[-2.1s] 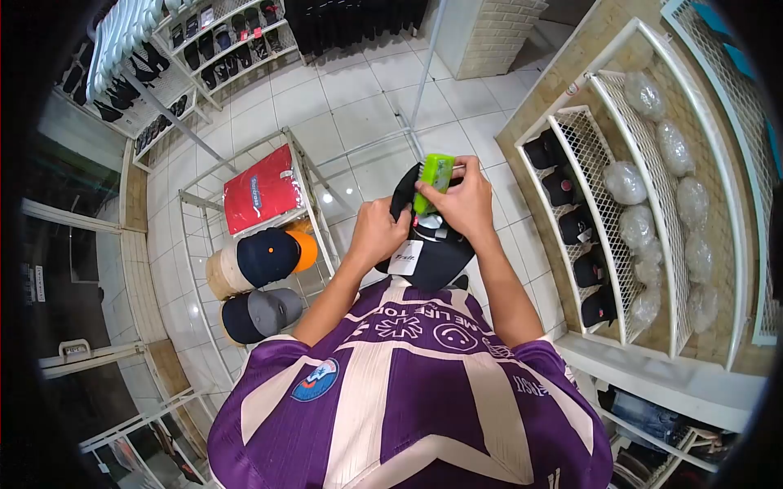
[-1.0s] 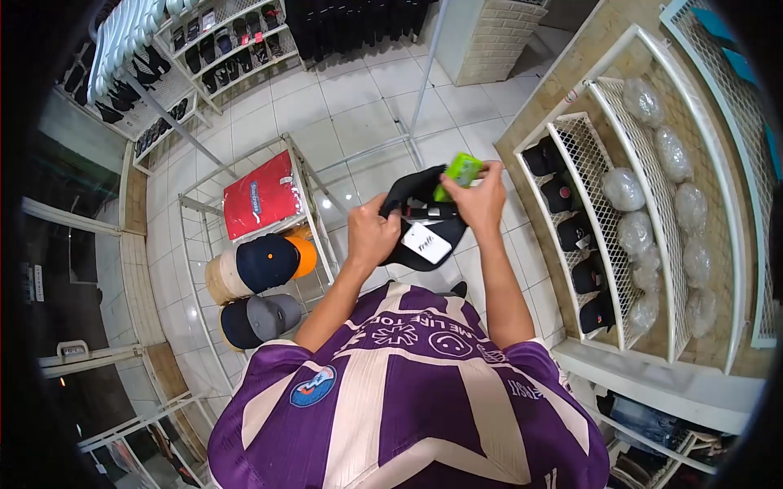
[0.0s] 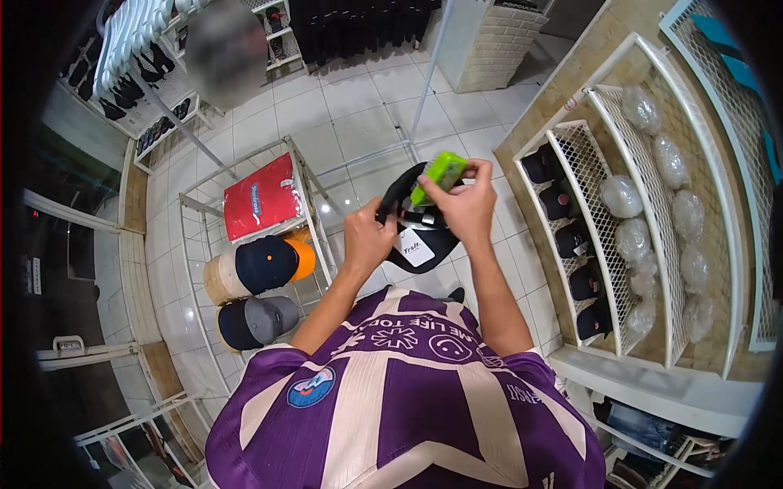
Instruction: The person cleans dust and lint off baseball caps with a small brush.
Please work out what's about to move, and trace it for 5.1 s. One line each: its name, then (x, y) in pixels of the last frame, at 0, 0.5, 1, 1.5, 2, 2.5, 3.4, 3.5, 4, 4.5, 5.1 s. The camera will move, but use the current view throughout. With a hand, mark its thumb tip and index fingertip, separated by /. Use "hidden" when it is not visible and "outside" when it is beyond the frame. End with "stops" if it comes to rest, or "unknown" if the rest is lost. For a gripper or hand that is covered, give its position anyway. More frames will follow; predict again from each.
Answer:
black baseball cap with white tag: (417, 222) (418, 213) (421, 204) (422, 245) (425, 238) (425, 235) (424, 227) (422, 236) (423, 229) (408, 192) (430, 229)
small green brush: (438, 177) (466, 175) (452, 185) (422, 207) (419, 204) (433, 190) (446, 181) (422, 194) (432, 186) (524, 179) (477, 206)
left hand: (394, 206)/(389, 203) (389, 205)/(387, 195) (406, 214)/(390, 202) (405, 235)/(410, 209) (400, 241)/(414, 210) (399, 243)/(414, 210) (396, 235)/(407, 201) (398, 237)/(412, 203) (396, 231)/(407, 198) (365, 207)/(362, 180) (400, 226)/(403, 194)
right hand: (424, 180)/(466, 168) (456, 176)/(491, 165) (448, 185)/(469, 167) (416, 217)/(428, 183) (410, 215)/(427, 186) (420, 200)/(443, 176) (437, 187)/(459, 165) (414, 204)/(435, 178) (425, 193)/(442, 167) (521, 175)/(526, 155) (473, 208)/(470, 185)

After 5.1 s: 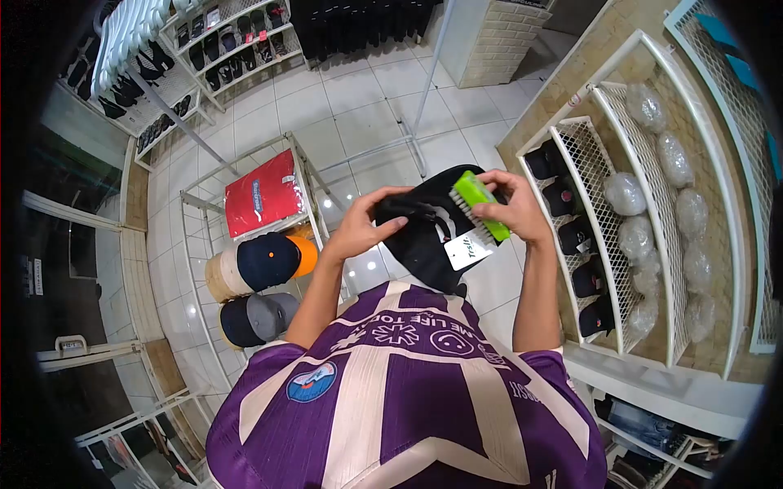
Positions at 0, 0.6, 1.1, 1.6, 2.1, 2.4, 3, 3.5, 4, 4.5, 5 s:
black baseball cap with white tag: (433, 227) (429, 219) (434, 218) (436, 213) (422, 193) (421, 206) (426, 218) (428, 232) (394, 204) (430, 229) (411, 151)
small green brush: (481, 204) (444, 160) (413, 181) (427, 164) (449, 163) (434, 175) (420, 176) (427, 162) (431, 190) (426, 163) (509, 159)
left hand: (403, 224)/(406, 191) (417, 211)/(417, 198) (407, 215)/(407, 203) (412, 211)/(412, 182) (400, 190)/(398, 172) (409, 191)/(409, 186) (403, 194)/(399, 204) (411, 198)/(405, 200) (374, 174)/(376, 174) (406, 190)/(402, 192) (370, 174)/(380, 172)
right hand: (477, 207)/(474, 182) (431, 173)/(454, 136) (409, 186)/(423, 159) (419, 168)/(442, 144) (438, 173)/(458, 142) (428, 187)/(435, 156) (415, 192)/(418, 159) (425, 182)/(430, 151) (423, 201)/(429, 173) (420, 183)/(424, 154) (491, 153)/(512, 139)

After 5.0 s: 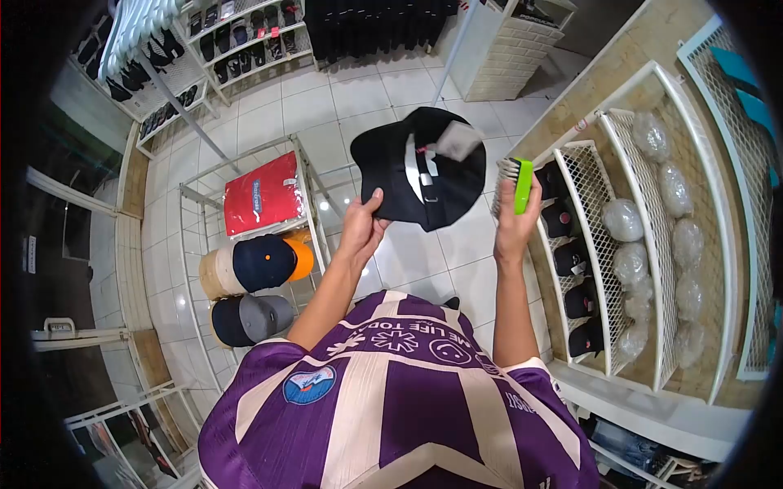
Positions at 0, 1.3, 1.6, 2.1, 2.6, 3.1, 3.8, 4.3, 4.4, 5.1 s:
black baseball cap with white tag: (418, 167) (446, 232) (475, 194) (610, 186) (601, 175) (574, 179) (591, 157) stops
small green brush: (516, 186) (480, 192) (589, 204) (726, 165) (717, 161) stops
left hand: (376, 188)/(386, 186) (426, 201)/(420, 207) (444, 166)/(428, 184) (606, 150)/(582, 155) (591, 148)/(574, 160) (560, 165)/(553, 179) (555, 166)/(549, 172) (561, 164)/(566, 158) (562, 167)/(571, 159) (555, 169)/(561, 155)
right hand: (500, 180)/(521, 165) (463, 196)/(500, 187) (574, 206)/(608, 196) (721, 167)/(733, 162) (676, 193)/(702, 204) (565, 199)/(565, 202) (575, 166)/(580, 155) (574, 185)/(583, 170) stops

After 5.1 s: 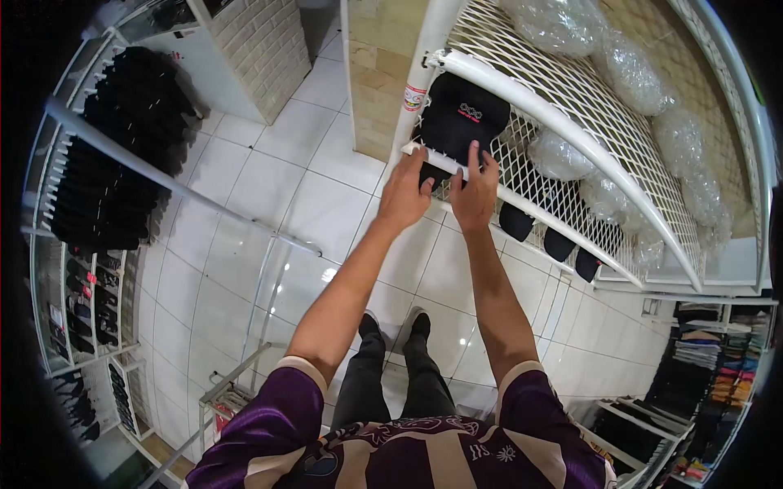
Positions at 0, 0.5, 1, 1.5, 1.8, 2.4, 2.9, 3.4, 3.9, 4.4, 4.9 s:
small green brush: hidden hidden hidden hidden hidden hidden hidden hidden hidden (610, 445) (552, 486)
gray baseball cap: (347, 488) (347, 488) (347, 488) (347, 488) (347, 488) (337, 488) (430, 447) (646, 304) (640, 313) (548, 414) (523, 449)
left hand: (429, 183)/(421, 149) (362, 377)/(355, 368) (388, 484)/(379, 480) outside outside outside outside (664, 371)/(656, 322) (665, 406)/(666, 350) (559, 469)/(570, 435) outside/(532, 482)
right hand: (462, 174)/(473, 144) (397, 375)/(384, 356) (384, 446)/(373, 445) outside outside outside/(336, 476) (458, 484)/(434, 458) (728, 307)/(709, 270) unknown

